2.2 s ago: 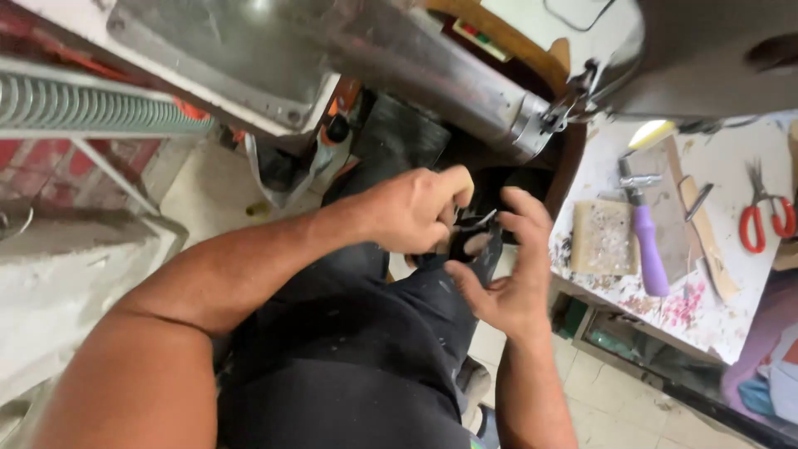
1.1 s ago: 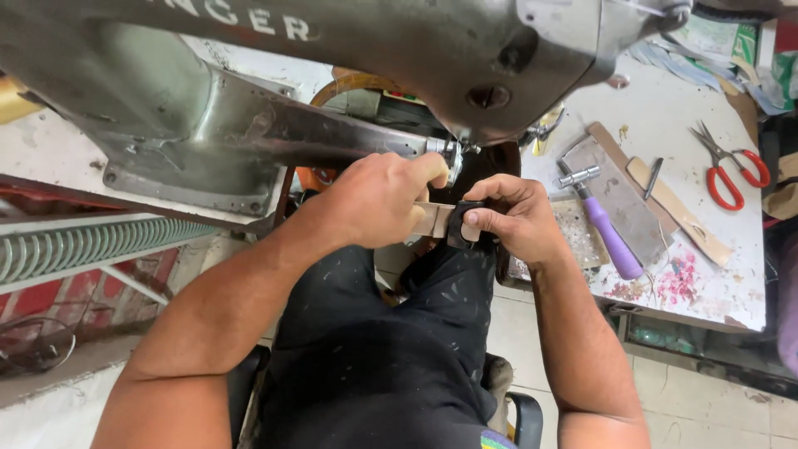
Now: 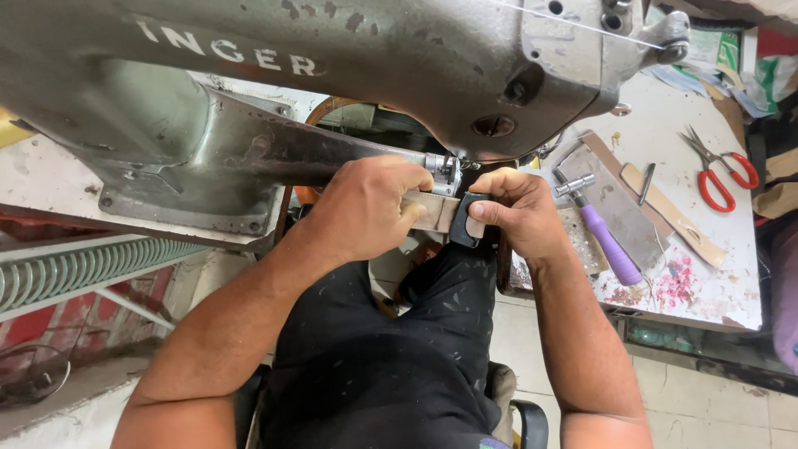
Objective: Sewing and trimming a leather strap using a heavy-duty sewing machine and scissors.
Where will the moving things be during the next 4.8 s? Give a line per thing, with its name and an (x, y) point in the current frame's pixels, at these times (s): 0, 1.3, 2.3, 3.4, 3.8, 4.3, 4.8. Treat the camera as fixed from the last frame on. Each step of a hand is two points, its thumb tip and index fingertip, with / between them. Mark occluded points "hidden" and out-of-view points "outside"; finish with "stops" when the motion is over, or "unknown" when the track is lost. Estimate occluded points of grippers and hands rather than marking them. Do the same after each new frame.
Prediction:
tan leather strap with black buckle: (454, 218) (383, 281) (375, 287) (360, 294) (364, 298) (391, 277) (436, 276)
white sewing thread: hidden (469, 174) (471, 164) (468, 193) (466, 177) (452, 217) hidden
left hand: (422, 210)/(423, 194) (362, 281)/(365, 274) (355, 291)/(355, 281) (339, 297)/(336, 295) (343, 300)/(343, 293) (372, 280)/(368, 273) (419, 272)/(414, 263)
right hand: (469, 210)/(473, 190) (478, 192)/(474, 188) (475, 196)/(479, 178) (460, 231)/(462, 235) (480, 173)/(478, 176) (472, 251)/(505, 235) (444, 290)/(453, 255)

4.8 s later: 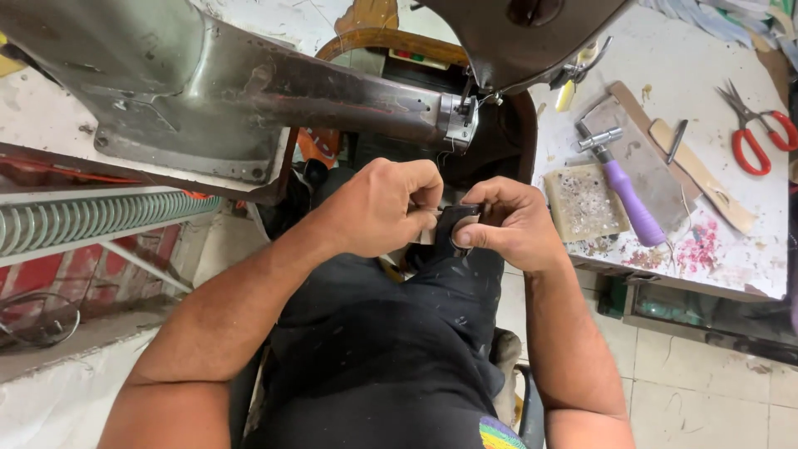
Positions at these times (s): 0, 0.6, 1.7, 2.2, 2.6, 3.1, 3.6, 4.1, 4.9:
tan leather strap with black buckle: (449, 227) (463, 181) (480, 142) (480, 134) (481, 132) (456, 143) (462, 208) (453, 224) (444, 227)
left hand: (432, 221)/(426, 210) (445, 167)/(442, 156) (461, 153)/(465, 136) (465, 144)/(465, 128) (467, 144)/(463, 130) (447, 178)/(437, 160) (438, 237)/(439, 216) (411, 246)/(428, 211) (412, 248)/(418, 220)
right hand: (456, 243)/(467, 206) (464, 185)/(481, 163) (484, 141)/(500, 125) (482, 131)/(492, 106) (482, 128)/(492, 100) (490, 160)/(505, 145) (451, 236)/(475, 211) (424, 245)/(448, 214) (427, 224)/(446, 220)

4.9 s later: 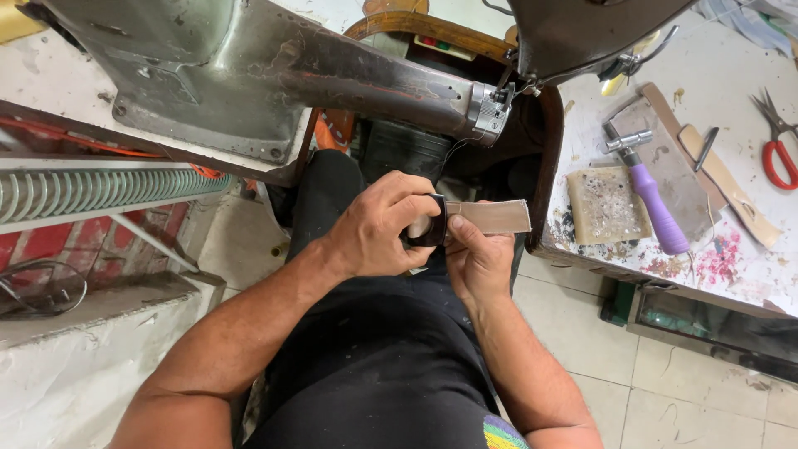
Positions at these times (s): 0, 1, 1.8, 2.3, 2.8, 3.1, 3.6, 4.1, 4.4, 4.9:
tan leather strap with black buckle: (466, 218) (458, 228) (444, 229) (438, 232) (438, 234) (436, 235) (432, 240) (442, 242) (438, 242) (441, 236)
left hand: (431, 238)/(442, 210) (425, 222)/(431, 224) (419, 228)/(423, 229) (412, 229)/(418, 231) (408, 232)/(417, 229) (407, 238)/(415, 235) (407, 242)/(410, 239) (402, 273)/(410, 227) (400, 268)/(407, 234) (409, 243)/(412, 233)
right hand: (448, 215)/(468, 212) (437, 252)/(462, 231) (432, 251)/(456, 231) (426, 254)/(449, 233) (424, 253)/(442, 234) (419, 251)/(432, 239) (413, 253)/(420, 245) (428, 249)/(436, 239) stops

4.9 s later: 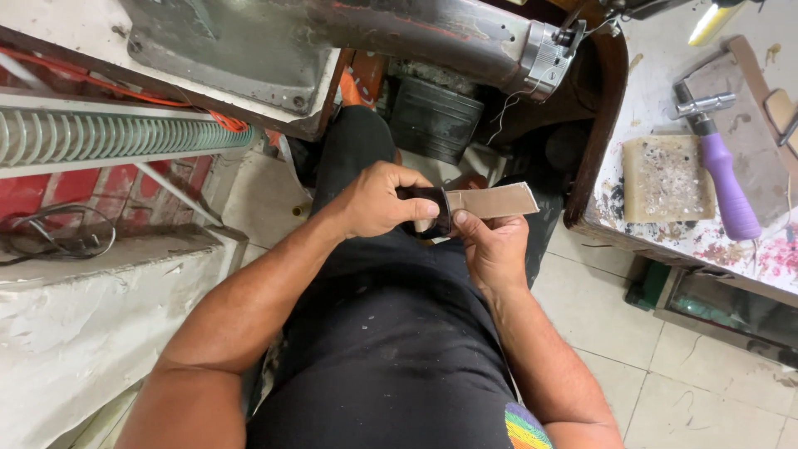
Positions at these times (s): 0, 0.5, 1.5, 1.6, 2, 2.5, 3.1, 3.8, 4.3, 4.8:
tan leather strap with black buckle: (471, 205) (478, 210) (534, 130) (540, 122) (550, 95) (578, 86) (585, 74) (580, 72) (561, 57) (581, 60)
white sewing thread: (504, 115) (504, 115) hidden hidden hidden hidden hidden hidden (590, 37) (597, 86)
left hand: (435, 210)/(439, 199) (445, 214)/(448, 203) (500, 113)/(496, 122) (503, 96)/(499, 107) (525, 71)/(507, 69) (548, 103)/(557, 78) (536, 85)/(559, 64) (540, 84)/(561, 60) (551, 78)/(567, 56) (543, 78)/(563, 57)
right hand: (453, 213)/(464, 206) (458, 216)/(469, 211) (514, 140)/(527, 128) (519, 125)/(529, 122) (532, 92)/(533, 105) (543, 78)/(544, 93) (558, 68)/(556, 81) (557, 79)/(560, 91) (584, 51)/(588, 53) (608, 123)/(605, 125)

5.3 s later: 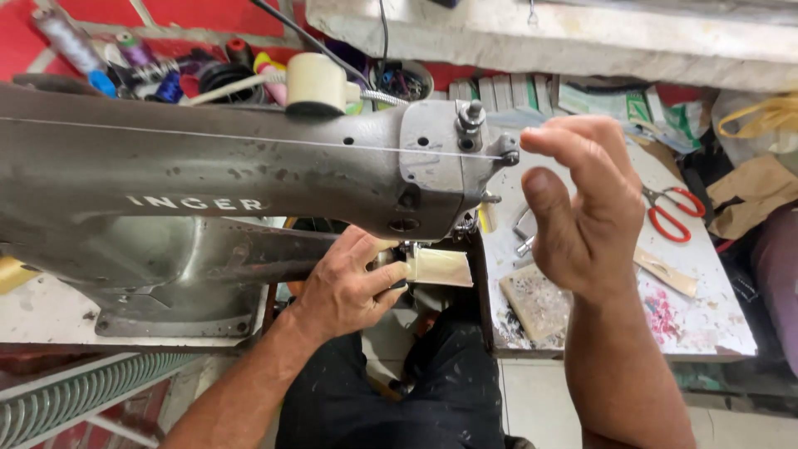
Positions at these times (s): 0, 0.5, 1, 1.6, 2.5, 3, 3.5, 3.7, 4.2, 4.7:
right hand: (535, 185)/(525, 141) (498, 196)/(502, 190) (485, 219)/(471, 226) (481, 222)/(473, 251) (410, 314)/(414, 297) (423, 314)/(412, 287) (420, 277)/(423, 289) (388, 297)/(388, 299) (413, 343)/(423, 324) (414, 282)/(417, 259)

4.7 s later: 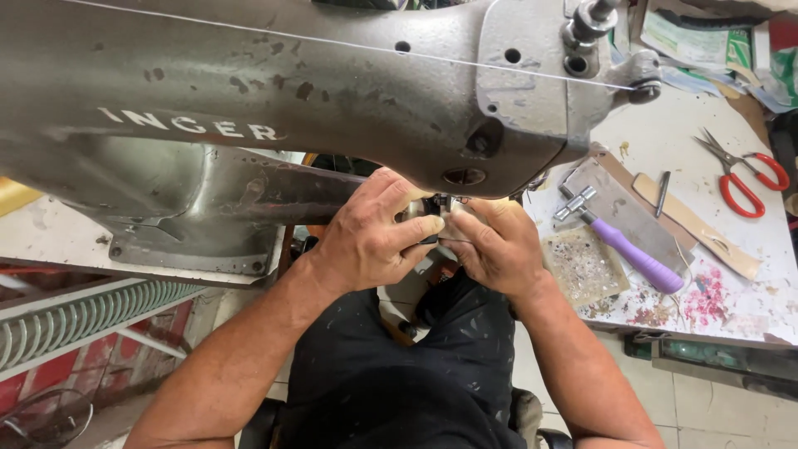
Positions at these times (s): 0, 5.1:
right hand: (446, 237)/(452, 212) (446, 237)/(442, 233)

